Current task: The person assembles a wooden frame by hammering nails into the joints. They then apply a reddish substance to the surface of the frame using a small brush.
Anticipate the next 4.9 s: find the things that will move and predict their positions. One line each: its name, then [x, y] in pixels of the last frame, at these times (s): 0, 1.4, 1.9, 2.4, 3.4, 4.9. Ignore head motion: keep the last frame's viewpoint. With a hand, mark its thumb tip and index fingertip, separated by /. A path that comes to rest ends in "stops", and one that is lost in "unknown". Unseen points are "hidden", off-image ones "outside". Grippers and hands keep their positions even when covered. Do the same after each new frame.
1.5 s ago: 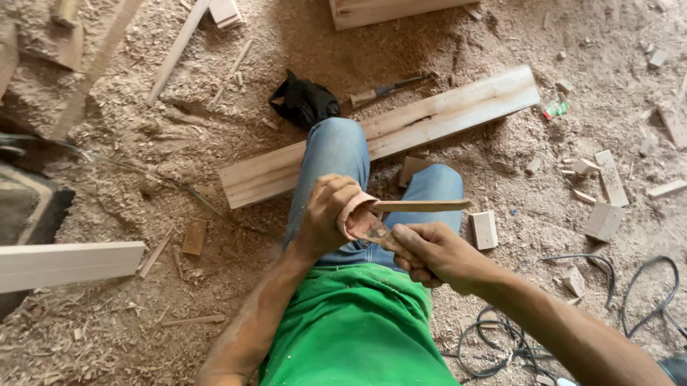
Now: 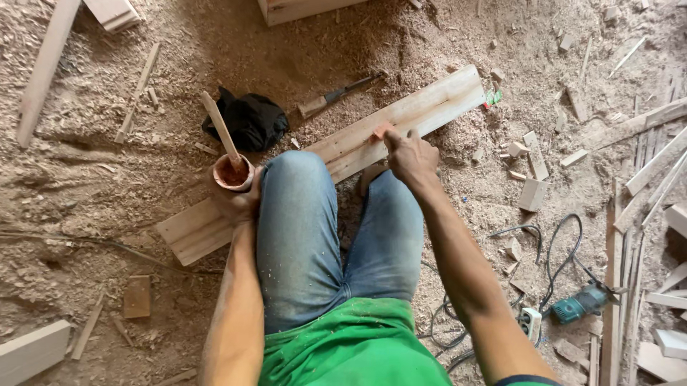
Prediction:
small cup of reddish filler with stirring stick: [233, 174] [229, 165] [230, 170] [234, 170] [236, 170] [195, 181]
putty knife: [391, 138] [406, 123] [360, 159] [376, 156] [388, 144] [355, 171]
left hand: [264, 169]/[221, 160] [257, 162]/[219, 151] [259, 163]/[214, 156] [263, 166]/[220, 155] [261, 166]/[220, 157] [224, 178]/[172, 175]
right hand: [389, 143]/[391, 148] [408, 127]/[409, 133] [359, 169]/[360, 166] [375, 163]/[375, 150] [397, 138]/[394, 133] [351, 172]/[349, 170]

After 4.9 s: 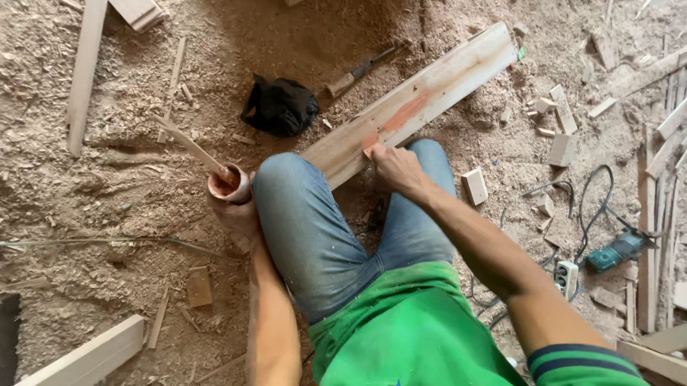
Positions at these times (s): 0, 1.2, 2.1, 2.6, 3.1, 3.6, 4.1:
small cup of reddish filler with stirring stick: [229, 184] [230, 186] [226, 176] [155, 228] hidden hidden hidden
putty knife: [378, 154] [378, 163] [348, 190] [381, 238] [348, 258] [392, 240] [432, 226]
left hand: [255, 177]/[207, 181] [257, 179]/[211, 182] [250, 178]/[218, 176] [172, 217]/[155, 214] [190, 311]/[188, 311] [146, 370]/[146, 368] [334, 162]/[299, 128]
right hand: [375, 156]/[372, 154] [375, 170]/[378, 166] [343, 181]/[342, 176] [386, 239]/[370, 225] [348, 241]/[334, 248] [388, 231]/[378, 226] [427, 220]/[422, 228]

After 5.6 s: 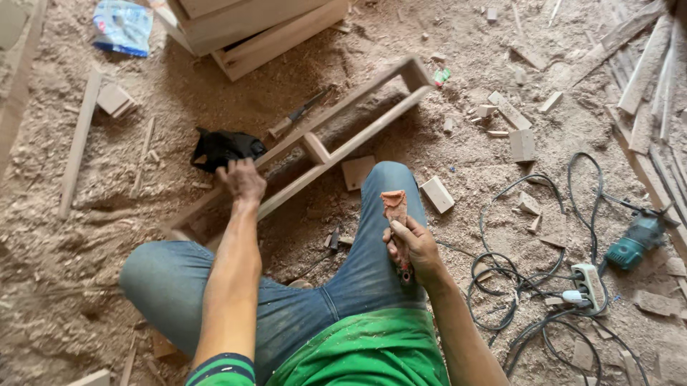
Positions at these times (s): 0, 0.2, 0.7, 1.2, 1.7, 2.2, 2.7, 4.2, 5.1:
putty knife: [398, 233] [392, 224] [371, 214] [385, 201] [428, 149] [426, 103] [444, 112] [450, 101] [450, 103]
long wooden box frame: [306, 153] [319, 153] [309, 157] [317, 154] [306, 145] [305, 129] stops
left hand: [251, 174]/[251, 167] [267, 170]/[266, 160] [198, 180]/[197, 173] [214, 165]/[207, 158] [321, 164]/[291, 138] [311, 178]/[297, 130] [313, 178]/[299, 131] [319, 183]/[303, 131] [322, 179]/[305, 129]
right hand: [396, 223]/[389, 222] [390, 215]/[382, 215] [379, 195]/[365, 215] [397, 180]/[378, 189] [438, 132]/[426, 142] [430, 99]/[427, 114] [434, 107]/[447, 116] [432, 107]/[443, 108] [447, 91]/[445, 99]

